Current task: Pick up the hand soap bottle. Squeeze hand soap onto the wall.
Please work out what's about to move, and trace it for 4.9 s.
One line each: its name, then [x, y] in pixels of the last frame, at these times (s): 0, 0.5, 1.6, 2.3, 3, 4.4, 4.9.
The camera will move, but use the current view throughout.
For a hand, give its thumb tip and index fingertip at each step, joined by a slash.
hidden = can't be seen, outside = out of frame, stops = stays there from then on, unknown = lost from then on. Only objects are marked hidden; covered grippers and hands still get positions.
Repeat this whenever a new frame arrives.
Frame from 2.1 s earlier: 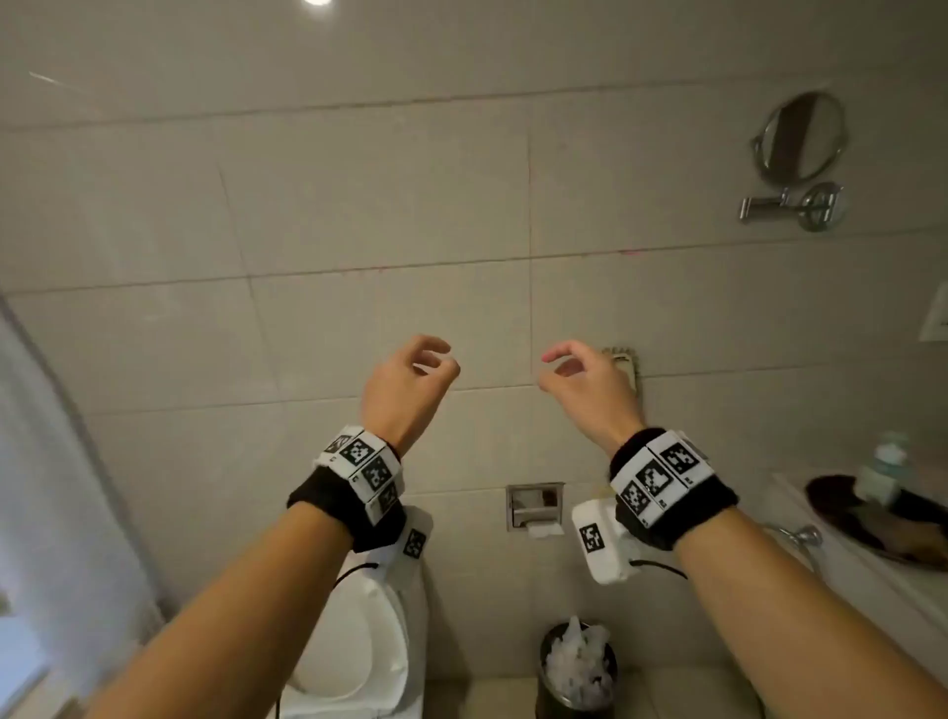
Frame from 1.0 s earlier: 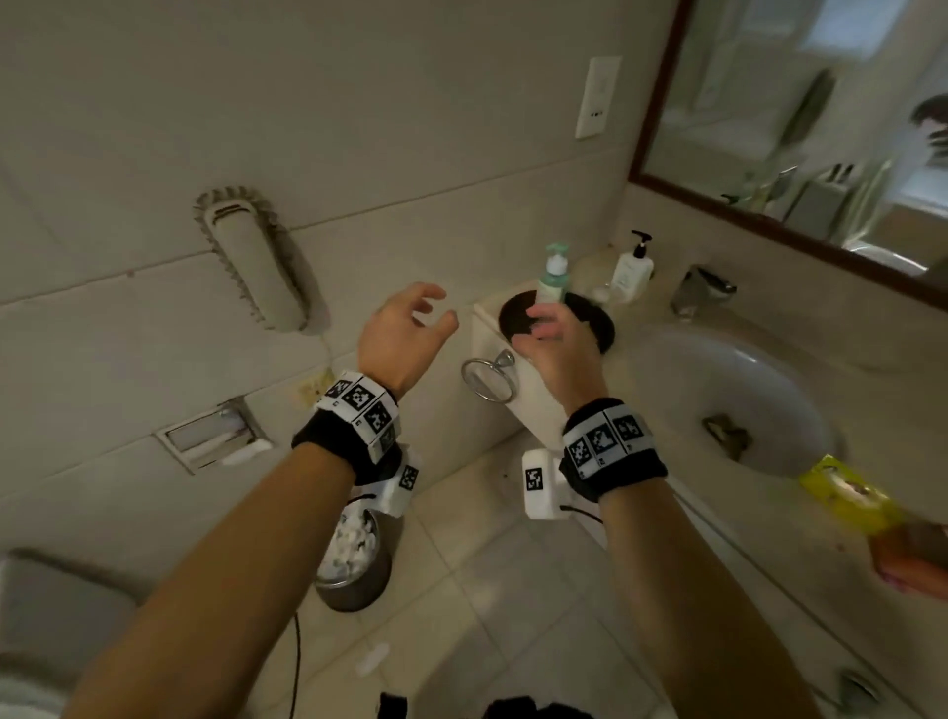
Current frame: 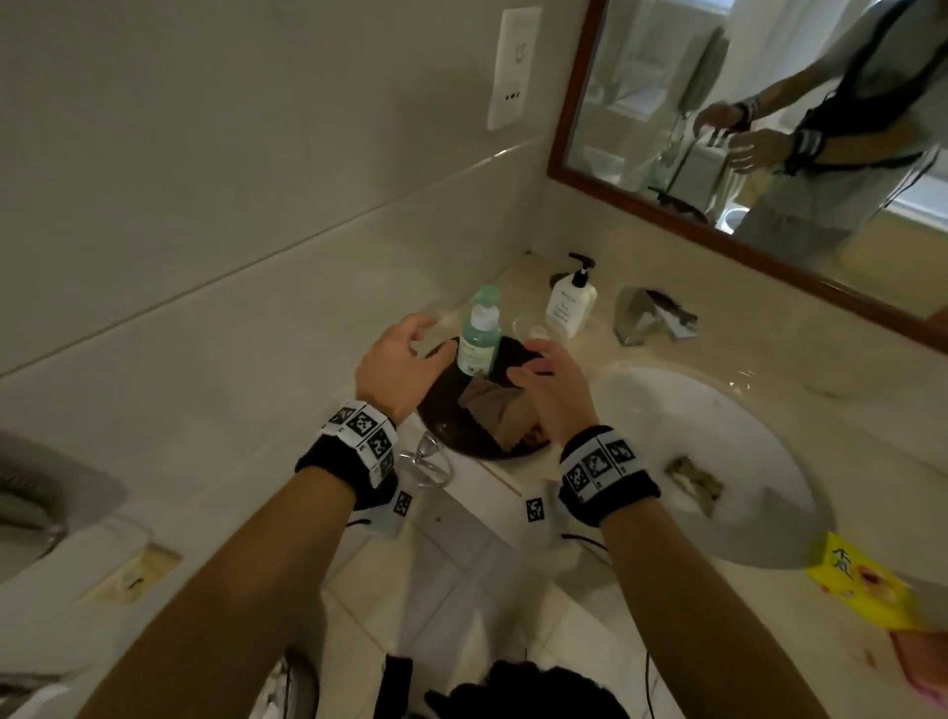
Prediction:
green pump soap bottle: [478, 342] [478, 342] [478, 342] [462, 307] [375, 306] hidden hidden
left hand: [455, 340]/[439, 320] [477, 303]/[455, 296] [484, 301]/[480, 306] [468, 286]/[449, 277] [365, 280]/[349, 274] unknown
right hand: [509, 369]/[522, 345] [507, 306]/[512, 294] [500, 293]/[509, 301] [490, 243]/[479, 254] [385, 216]/[360, 232] unknown

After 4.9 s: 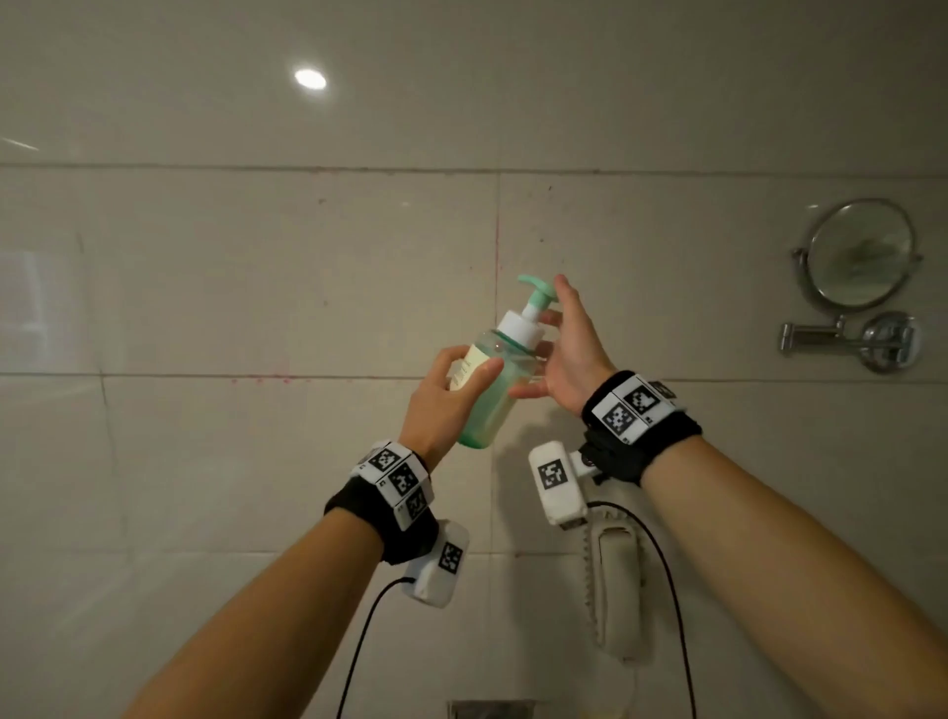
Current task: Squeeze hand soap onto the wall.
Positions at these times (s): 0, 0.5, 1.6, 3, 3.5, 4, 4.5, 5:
green pump soap bottle: [499, 374] [514, 305] [551, 223] [587, 226] [554, 210] [481, 210] [465, 219] [445, 200]
left hand: [499, 361]/[483, 355] [516, 294]/[497, 288] [555, 204]/[529, 216] [587, 204]/[570, 221] [552, 187]/[538, 210] [473, 187]/[469, 210] [463, 196]/[464, 219] [437, 176]/[441, 200]
right hand: [553, 280]/[518, 314] [540, 233]/[538, 224] [558, 166]/[585, 154] [601, 178]/[617, 164] [563, 158]/[581, 136] [491, 155]/[511, 137] [470, 165]/[493, 149] [450, 144]/[472, 121]

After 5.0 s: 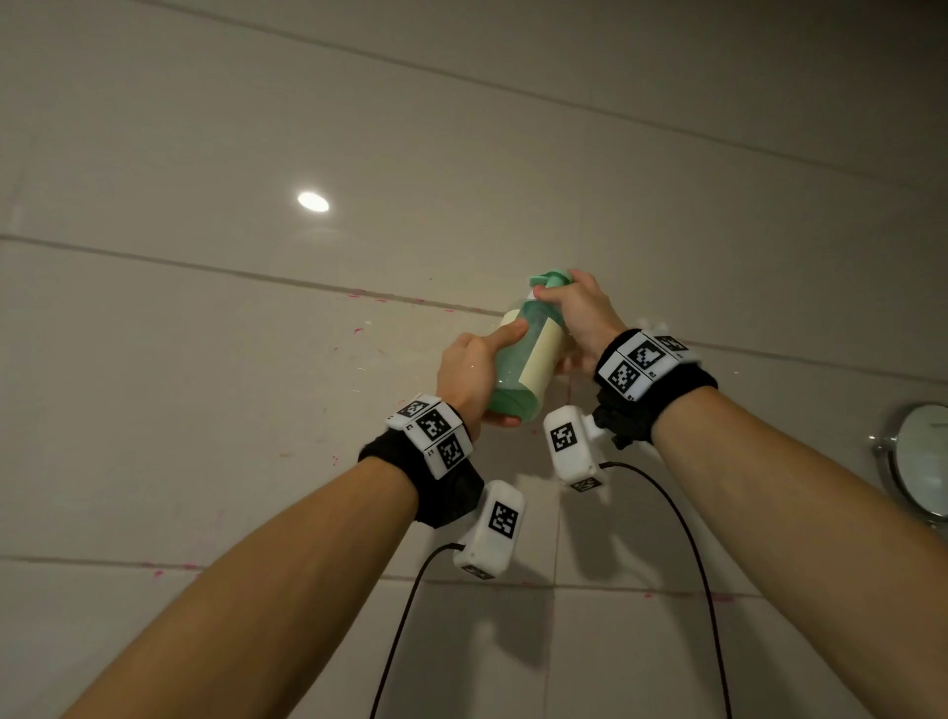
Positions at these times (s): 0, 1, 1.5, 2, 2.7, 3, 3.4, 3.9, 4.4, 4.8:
green pump soap bottle: [529, 353] [436, 344] [393, 352] [370, 335] [350, 371] [341, 407] [328, 441] [348, 450] [413, 461] [486, 457]
left hand: [526, 325]/[511, 350] [423, 313]/[427, 343] [381, 316]/[399, 345] [349, 301]/[375, 333] [325, 339]/[359, 373] [313, 378]/[344, 405] [304, 413]/[336, 437] [321, 419]/[347, 444] [393, 436]/[416, 465] [479, 429]/[492, 455]
right hand: [534, 291]/[553, 271] [429, 276]/[453, 258] [395, 279]/[422, 267] [361, 262]/[397, 240] [350, 300]/[382, 284] [352, 337]/[383, 318] [332, 365]/[366, 346] [361, 376]/[390, 355] [431, 392]/[459, 374] [505, 387]/[529, 371]

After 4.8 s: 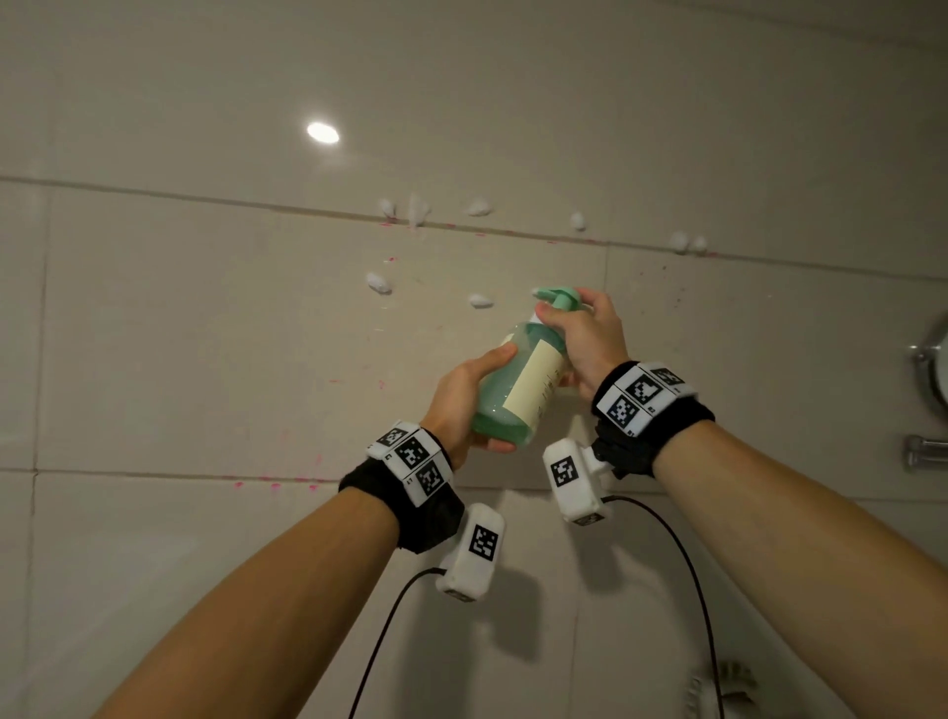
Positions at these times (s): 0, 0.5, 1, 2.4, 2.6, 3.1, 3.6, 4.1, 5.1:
green pump soap bottle: [523, 375] [610, 366] [625, 383] [644, 418] [637, 424] [632, 485] [636, 509] [672, 533] [747, 564]
left hand: [517, 348]/[529, 373] [624, 351]/[625, 373] [633, 373]/[638, 393] [658, 409]/[665, 428] [644, 410]/[658, 431] [642, 469]/[644, 494] [645, 501]/[649, 516] [684, 521]/[691, 538] [756, 552]/[757, 575]
right hand: [539, 308]/[563, 292] [618, 300]/[638, 283] [634, 316]/[658, 307] [656, 358]/[672, 342] [644, 361]/[663, 343] [634, 422]/[655, 400] [640, 442]/[663, 427] [680, 470]/[696, 445] [745, 496]/[770, 477]

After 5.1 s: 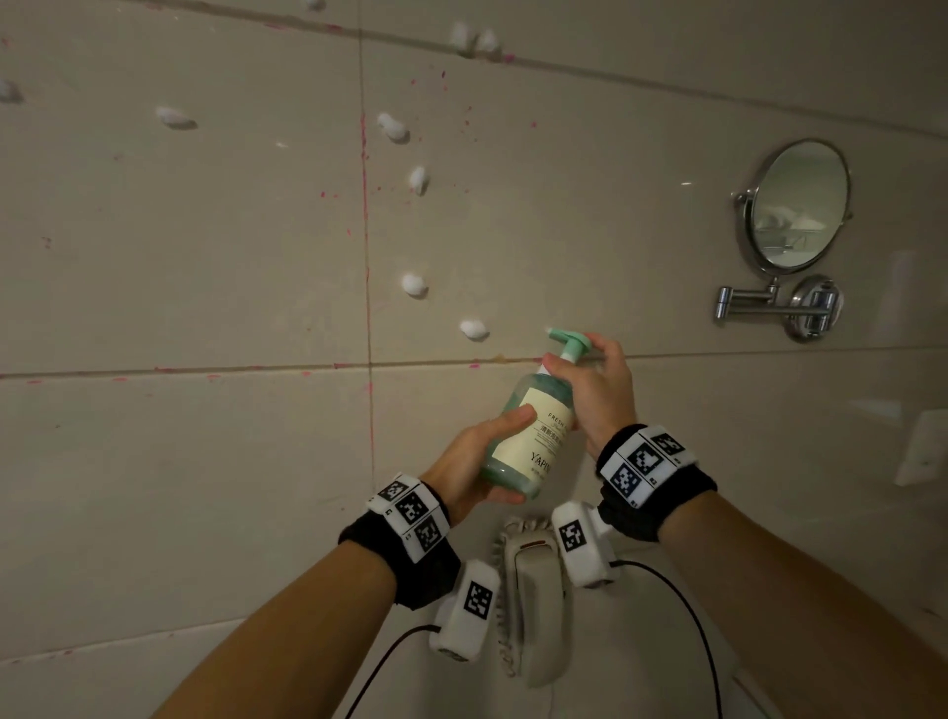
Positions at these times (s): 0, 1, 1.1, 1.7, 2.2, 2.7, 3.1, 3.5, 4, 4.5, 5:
green pump soap bottle: [533, 424] [535, 415] [519, 416] [320, 431] [272, 437] [179, 431] [54, 454] outside outside outside outside
left hand: [533, 410]/[545, 434] [524, 397]/[547, 417] [506, 401]/[537, 420] [302, 435]/[347, 441] [254, 437]/[303, 446] [158, 432]/[208, 436] [28, 457]/[88, 462] outside/[12, 452] outside outside outside
right hand: [539, 356]/[571, 335] [548, 353]/[573, 320] [529, 354]/[558, 317] [325, 355]/[351, 316] [279, 351]/[305, 324] [185, 351]/[214, 307] [64, 366]/[93, 321] outside/[1, 309] outside outside outside

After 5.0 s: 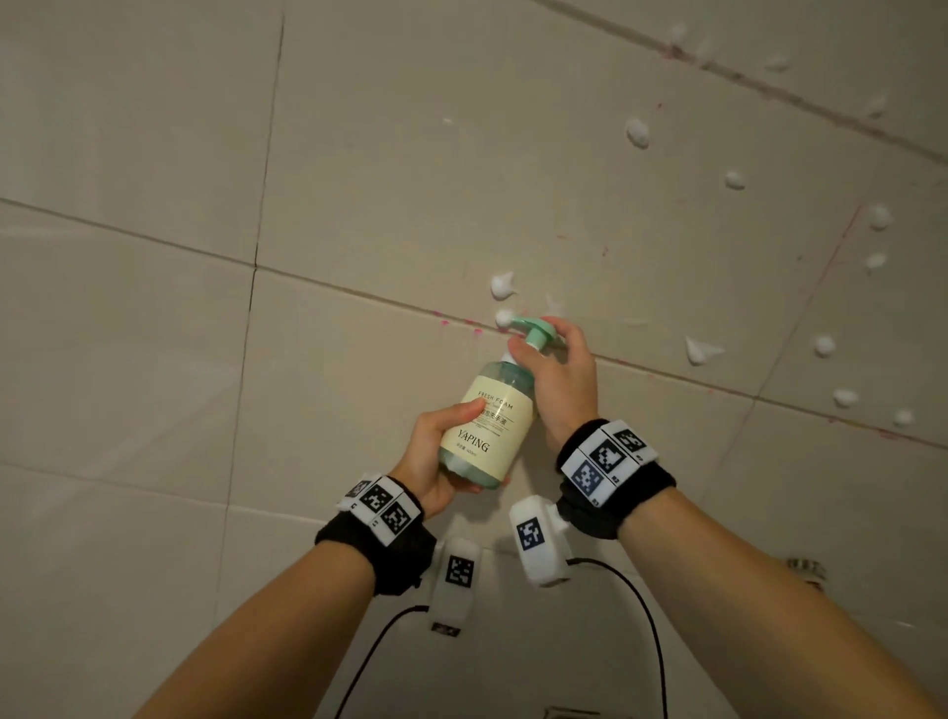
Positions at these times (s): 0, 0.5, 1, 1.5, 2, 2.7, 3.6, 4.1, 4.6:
green pump soap bottle: [492, 414] [543, 517] [509, 582] [438, 586] [441, 600] [480, 612] [558, 622] [592, 619] [610, 629]
left hand: [487, 409]/[508, 418] [541, 516]/[542, 523] [513, 587]/[511, 587] [440, 592]/[443, 600] [442, 607]/[448, 617] [478, 616]/[485, 628] [560, 625]/[559, 634] [595, 620]/[597, 635] [611, 630]/[617, 640]
right hand: [506, 339]/[530, 318] [567, 468]/[593, 436] [526, 526]/[548, 497] [445, 527]/[471, 498] [452, 546]/[477, 512] [491, 556]/[515, 531] [573, 571]/[596, 547] [608, 571]/[633, 546] [628, 577]/[653, 556]

